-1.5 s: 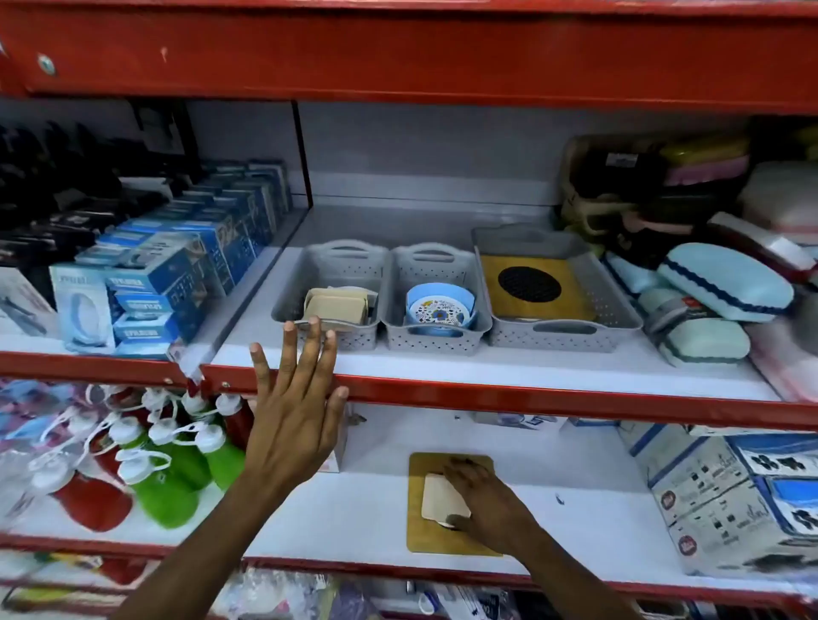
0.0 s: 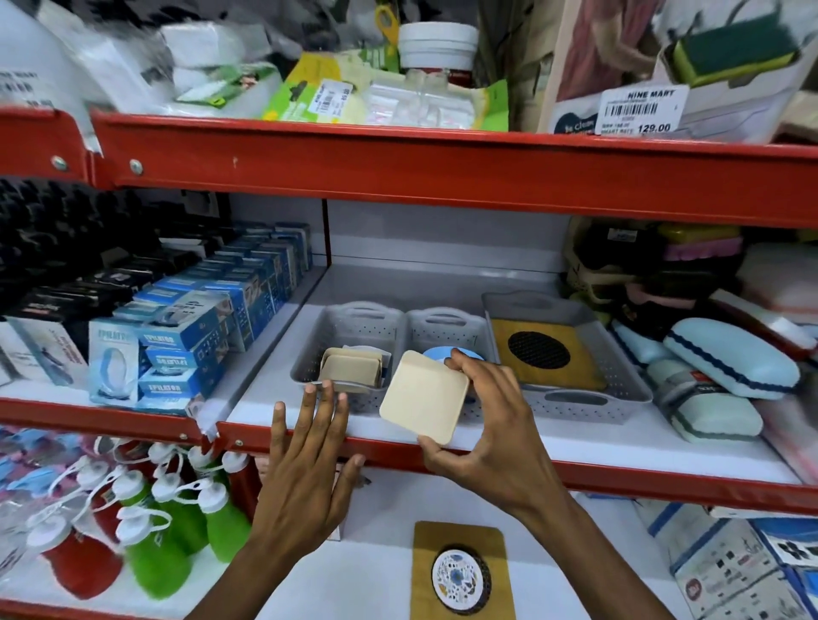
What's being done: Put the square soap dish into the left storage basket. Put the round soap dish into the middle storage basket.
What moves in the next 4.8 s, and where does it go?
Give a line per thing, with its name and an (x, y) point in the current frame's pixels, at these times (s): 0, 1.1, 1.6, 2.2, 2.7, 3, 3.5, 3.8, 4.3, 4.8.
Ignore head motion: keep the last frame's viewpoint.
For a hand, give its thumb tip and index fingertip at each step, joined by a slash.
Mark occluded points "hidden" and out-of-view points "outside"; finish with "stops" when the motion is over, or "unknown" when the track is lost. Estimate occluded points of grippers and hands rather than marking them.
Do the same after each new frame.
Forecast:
beige square soap dish: (424, 398) (350, 363) stops
round floral soap dish: (458, 579) (458, 579) (458, 579) (457, 577) (457, 577) (446, 534) (435, 408) (433, 402) (460, 356) (444, 369)
left hand: (357, 455)/(341, 395) (346, 444)/(319, 386) stops
right hand: (421, 441)/(449, 356) (353, 382)/(365, 343) (355, 373)/(364, 297) (465, 581)/(459, 539) (442, 603)/(457, 546) (438, 574)/(458, 496) (416, 451)/(462, 367) (415, 441)/(457, 364) (437, 382)/(481, 323) (437, 381)/(452, 366)

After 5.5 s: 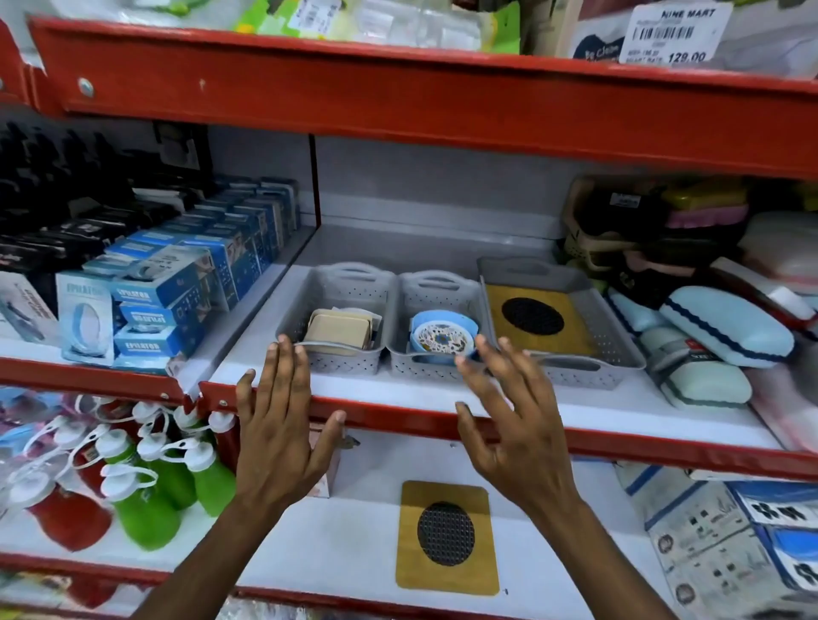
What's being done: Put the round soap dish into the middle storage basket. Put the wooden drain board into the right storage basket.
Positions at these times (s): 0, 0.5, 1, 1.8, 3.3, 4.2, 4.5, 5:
wooden drain board with black mesh: (446, 536) (446, 536) (446, 536) (445, 534) (490, 361) (560, 300) (560, 301) (557, 323)
left hand: (338, 406)/(300, 350) (338, 405)/(296, 348) (374, 489)/(346, 428) (394, 536)/(402, 523) (402, 357)/(412, 325) (530, 275)/(506, 263) (539, 282)/(519, 264) (538, 317)/(539, 294)
right hand: (462, 400)/(465, 353) (466, 547)/(455, 502) (466, 557)/(473, 539) (493, 553)/(490, 531) (573, 365)/(571, 350) (604, 287)/(603, 305) (594, 294)/(604, 306) (584, 315)/(577, 307)

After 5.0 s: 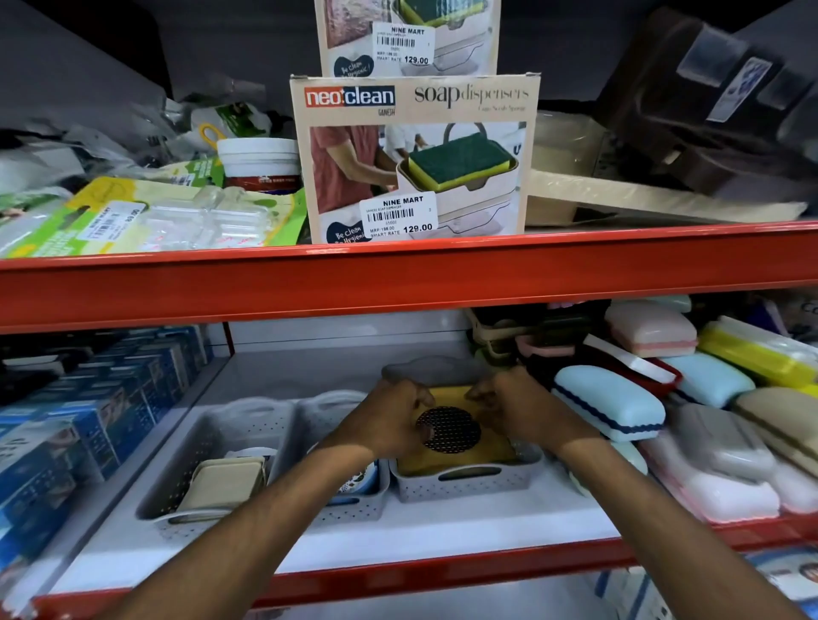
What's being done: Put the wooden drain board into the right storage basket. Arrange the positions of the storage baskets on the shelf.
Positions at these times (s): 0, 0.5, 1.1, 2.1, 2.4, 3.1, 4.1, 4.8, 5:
wooden drain board with black mesh: (450, 431) (450, 424) (448, 416) (432, 424) stops
small gray perforated basket: (222, 467) (222, 467) (222, 467) (222, 467) (222, 467) (222, 469) (212, 468) (205, 486) (198, 494)
small gray perforated basket: (336, 458) (336, 458) (336, 458) (336, 458) (315, 466) (332, 455) stops
left hand: (431, 429)/(432, 401) (426, 454)/(431, 456) (425, 447)/(431, 445) (330, 420)/(351, 420) (297, 477)/(313, 492) (172, 452)/(212, 461) (126, 542)/(116, 464) (152, 582)/(135, 494) (149, 579)/(160, 501)
right hand: (479, 415)/(473, 407) (490, 447)/(485, 456) (479, 449)/(481, 442) (411, 431)/(396, 426) (362, 481)/(372, 488) (262, 478)/(249, 476) (176, 517)/(196, 503) (181, 549)/(179, 557) (157, 572)/(159, 582)

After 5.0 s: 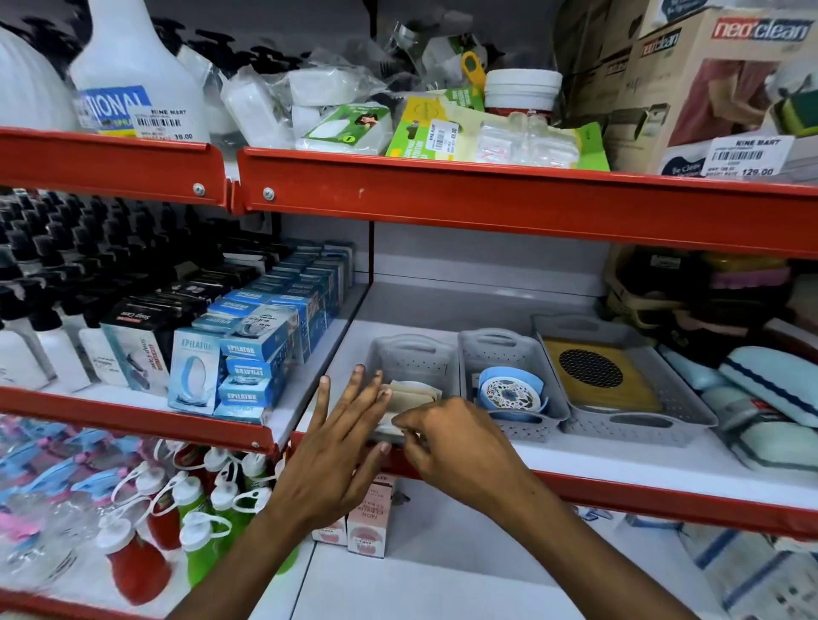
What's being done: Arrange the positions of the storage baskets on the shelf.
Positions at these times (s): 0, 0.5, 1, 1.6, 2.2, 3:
small gray perforated basket: (510, 382) (508, 386) (511, 400) (517, 406) stops
large gray perforated basket: (615, 380) (615, 380) (615, 380) (615, 380) (616, 382) (634, 413)
left hand: (387, 442)/(388, 387) (402, 445)/(413, 409) (405, 443)/(419, 420) (406, 441)/(419, 422) (412, 441)/(421, 423) (422, 439)/(427, 430)
right hand: (410, 436)/(414, 443) (506, 425)/(497, 392) (524, 441)/(492, 424) (511, 457)/(490, 429) (648, 465)/(618, 447) (651, 476)/(619, 463)

